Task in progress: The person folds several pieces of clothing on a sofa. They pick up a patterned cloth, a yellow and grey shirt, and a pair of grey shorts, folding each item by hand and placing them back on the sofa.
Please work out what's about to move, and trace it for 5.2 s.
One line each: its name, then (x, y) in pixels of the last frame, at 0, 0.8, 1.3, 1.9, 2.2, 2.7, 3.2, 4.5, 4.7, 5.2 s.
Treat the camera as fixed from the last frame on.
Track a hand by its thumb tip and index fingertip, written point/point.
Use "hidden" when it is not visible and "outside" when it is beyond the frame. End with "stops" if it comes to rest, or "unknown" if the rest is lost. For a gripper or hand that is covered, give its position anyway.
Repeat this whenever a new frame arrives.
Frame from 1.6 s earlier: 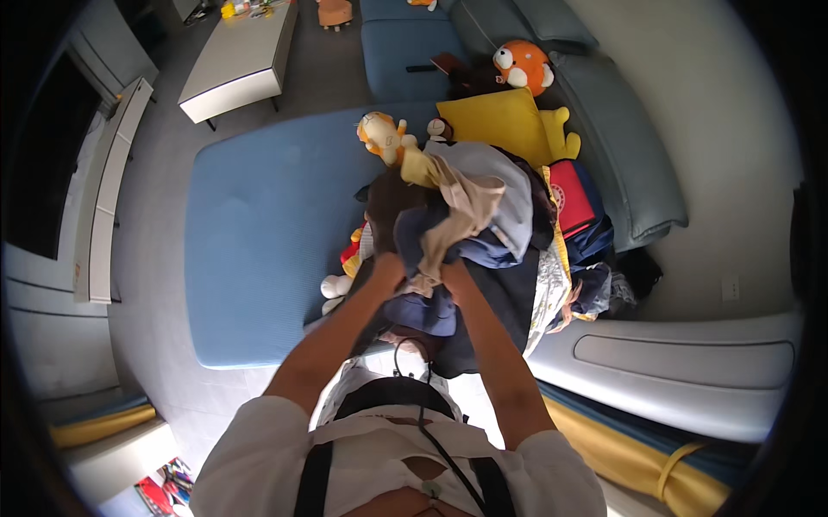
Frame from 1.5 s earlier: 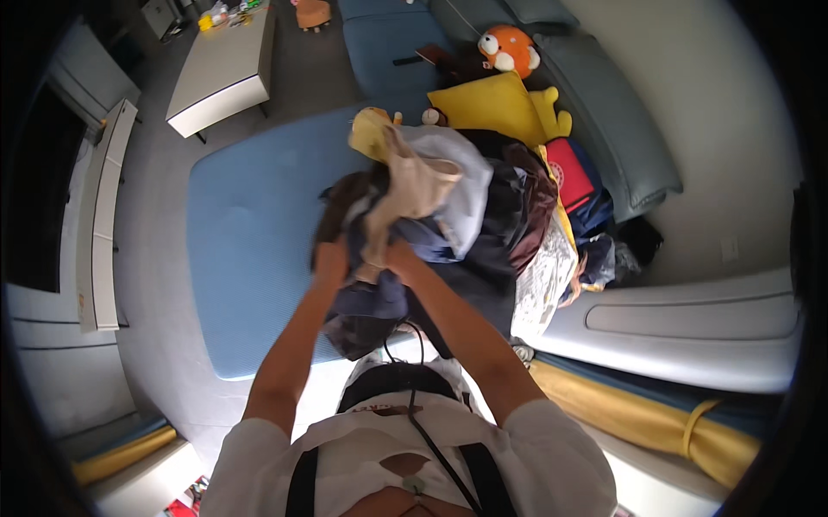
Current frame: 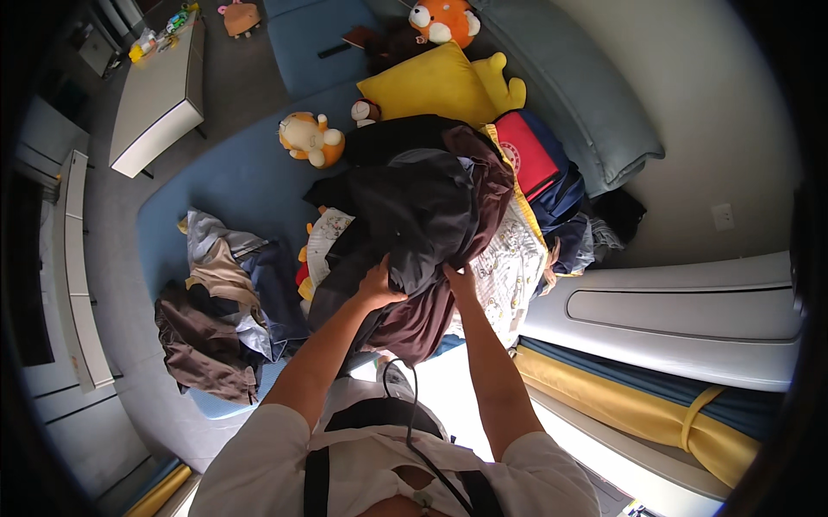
white patterned cloth with yellow trim: (505, 269) (505, 269) (505, 269) (505, 269) (505, 269) (505, 269) (505, 269) (156, 301) (189, 333) (199, 344)
bundle of charcoal and maroon clothes: (420, 233) (183, 314) (184, 329) (259, 352) stops
grey shorts with red patch: hidden (309, 242) (318, 240) (306, 239) (224, 288) (254, 285) stops
black garment with white logo: (395, 140) (395, 140) (395, 140) (395, 140) (395, 140) (399, 171) (199, 286) (215, 260) stops
left hand: (404, 295)/(388, 251) (173, 350)/(160, 337) (203, 319)/(191, 305) (263, 314)/(269, 308) (188, 312)/(193, 302) (242, 321)/(247, 315) (154, 331)/(153, 318) (179, 374)/(166, 362) (184, 375)/(173, 361) (187, 400)/(187, 388)
right hand: (447, 264)/(456, 262) (156, 341)/(161, 336) (304, 285)/(305, 272) (306, 281)/(295, 262) (307, 281)/(298, 264) (403, 233)/(403, 222) (347, 300)/(341, 286) (164, 386)/(159, 367) (241, 318)/(243, 307) (420, 283)/(419, 282)

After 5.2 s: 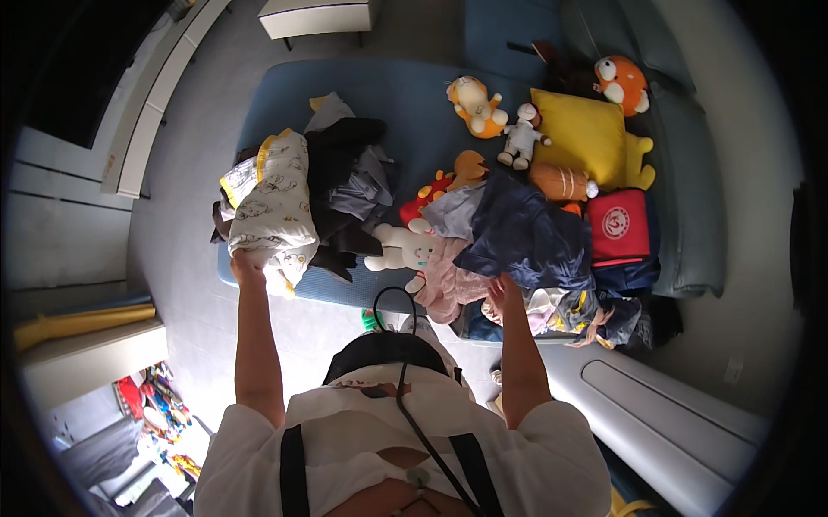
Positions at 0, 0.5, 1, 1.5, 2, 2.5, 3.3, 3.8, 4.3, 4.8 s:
white patterned cloth with yellow trim: (273, 207) (296, 206) (295, 215) (291, 217) (289, 209) (284, 215) (268, 213) (244, 230) (235, 255) (221, 276)
yellow and grey shirt: (329, 111) (329, 111) (329, 111) (329, 111) (329, 111) (329, 111) (329, 111) (399, 88) (393, 201) (292, 413)
navy and light blue garment: (520, 235) (520, 235) (525, 229) (539, 209) (522, 220) (483, 225) stops
left hand: (236, 246)/(241, 236) (242, 230)/(242, 225) (251, 261)/(260, 266) (241, 267)/(248, 265) (252, 256)/(259, 254) (271, 274)/(280, 271) (273, 280)/(280, 274) (254, 249)/(258, 245) (252, 243)/(253, 239) (232, 254)/(221, 238)
right hand: (503, 274)/(501, 273) (519, 254)/(516, 256) (499, 254)/(505, 237) (617, 190)/(611, 183) (580, 218)/(582, 209) (413, 207)/(410, 207) (385, 169)/(391, 172) (513, 6)/(533, 12) (511, 202)/(512, 185) (290, 187)/(290, 168)

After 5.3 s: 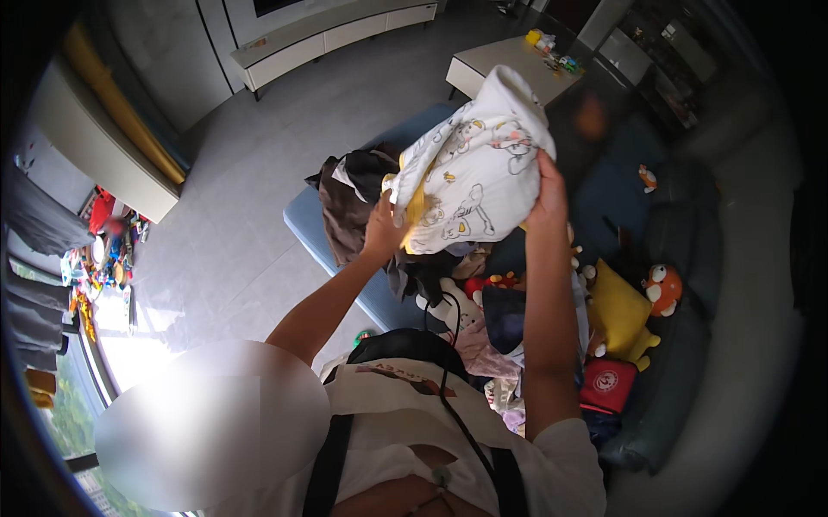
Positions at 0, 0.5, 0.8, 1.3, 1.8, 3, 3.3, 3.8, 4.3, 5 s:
white patterned cloth with yellow trim: (476, 168) (447, 202) (404, 182) (362, 257) (390, 247) (315, 341) (288, 374) (254, 460) (240, 464) (245, 466)
left hand: (408, 221)/(390, 195) (283, 104)/(285, 102) (166, 142)/(172, 141) (278, 227)/(284, 227) (348, 267)/(340, 227) (151, 453)/(144, 442) (205, 494)/(201, 487) outside (221, 488)/(216, 482) (235, 470)/(223, 460)
right hand: (538, 147)/(519, 138) (596, 171)/(594, 157) (585, 134)/(581, 120) (369, 249)/(364, 232) (390, 241)/(398, 233) (438, 125)/(445, 122) (355, 130)/(361, 123) (163, 268)/(170, 286) (177, 415)/(185, 419) (195, 428)/(202, 432)

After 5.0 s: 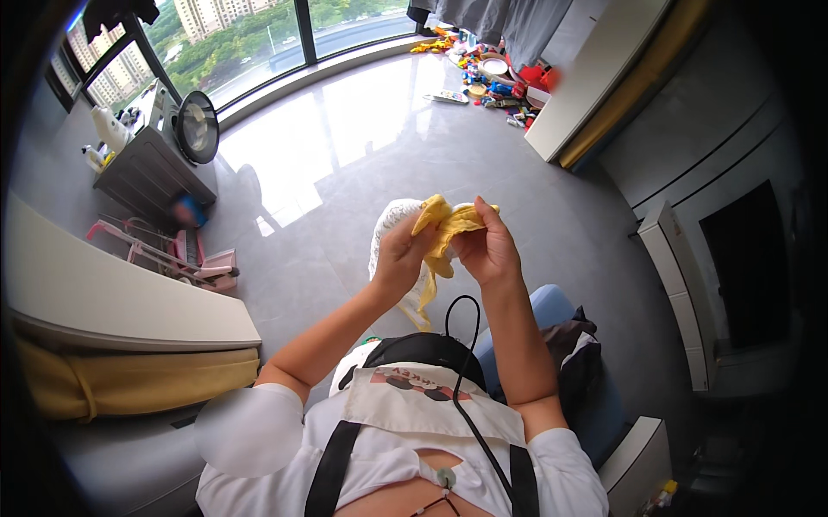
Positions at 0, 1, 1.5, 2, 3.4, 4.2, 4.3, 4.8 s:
white patterned cloth with yellow trim: (427, 239) (428, 235) (389, 177) (357, 188) (393, 214) (423, 296) (424, 303) (428, 285)
left hand: (432, 229)/(440, 216) (399, 152)/(408, 149) (353, 90)/(386, 84) (243, 89)/(255, 85) (266, 148)/(270, 144) (334, 282)/(354, 282) (324, 274)/(348, 272) (324, 235)/(331, 239)
right hand: (481, 199)/(473, 204) (473, 256)/(468, 256) (404, 273)/(390, 254) (486, 217)/(488, 208) (574, 227)/(574, 220) (537, 295)/(520, 293) (543, 293)/(522, 288) (539, 261)/(530, 261)

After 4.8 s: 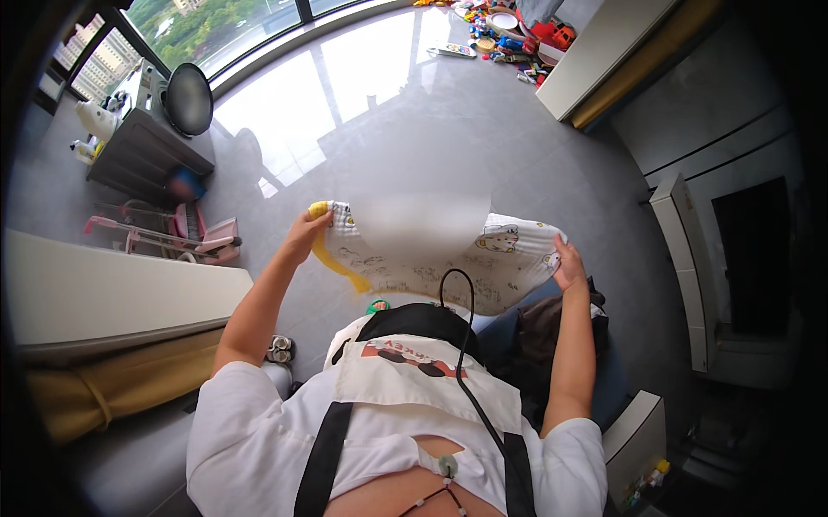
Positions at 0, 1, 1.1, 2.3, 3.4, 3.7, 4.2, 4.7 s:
white patterned cloth with yellow trim: (440, 258) (446, 203) (445, 205) (456, 209) (451, 244) (426, 217) (442, 198) (378, 223)
left hand: (326, 206)/(335, 210) (346, 132)/(332, 125) (347, 132)/(330, 122) (323, 153)/(321, 146) (424, 125)/(437, 118) (273, 105)/(290, 107) (386, 92)/(379, 91) (403, 94)/(389, 92)
right hand: (557, 235)/(547, 233) (595, 173)/(595, 172) (596, 174)/(597, 173) (609, 193)/(619, 192) (593, 136)/(554, 147) (646, 172)/(623, 174) (607, 219)/(608, 220) (454, 240)/(453, 231)

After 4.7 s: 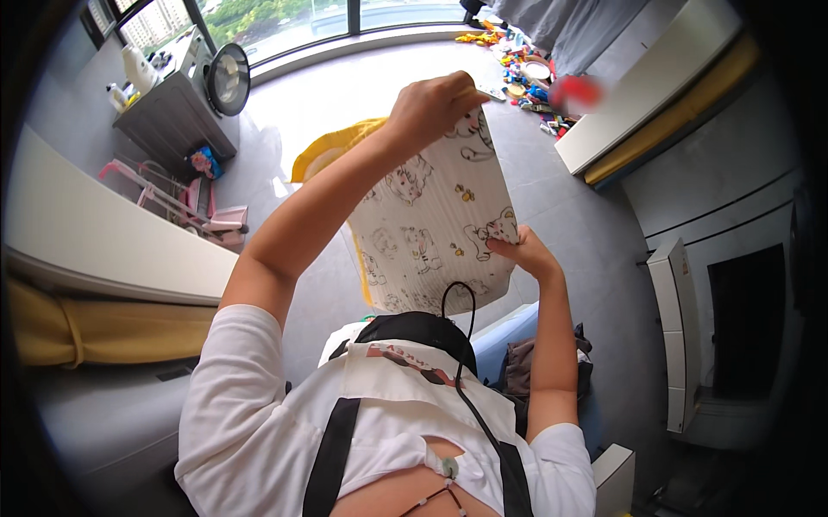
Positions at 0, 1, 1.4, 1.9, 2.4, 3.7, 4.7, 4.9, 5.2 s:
white patterned cloth with yellow trim: (427, 213) (494, 201) (465, 175) (484, 228) (528, 270) (450, 254) (359, 265) (376, 323) (375, 339)
left hand: (481, 100)/(467, 97) (408, 215)/(415, 217) (424, 239)/(426, 241) (424, 212)/(442, 222) (460, 158)/(475, 179) (544, 200)/(569, 222) (487, 270)/(493, 280) (502, 324)/(512, 334) (446, 272)/(453, 290)
right hand: (489, 245)/(486, 239) (572, 172)/(553, 156) (573, 152)/(549, 131) (646, 218)/(626, 192) (638, 319)/(632, 308) (313, 301)/(303, 326) (198, 335)/(185, 344) (246, 392)/(241, 407) (319, 328)/(328, 355)

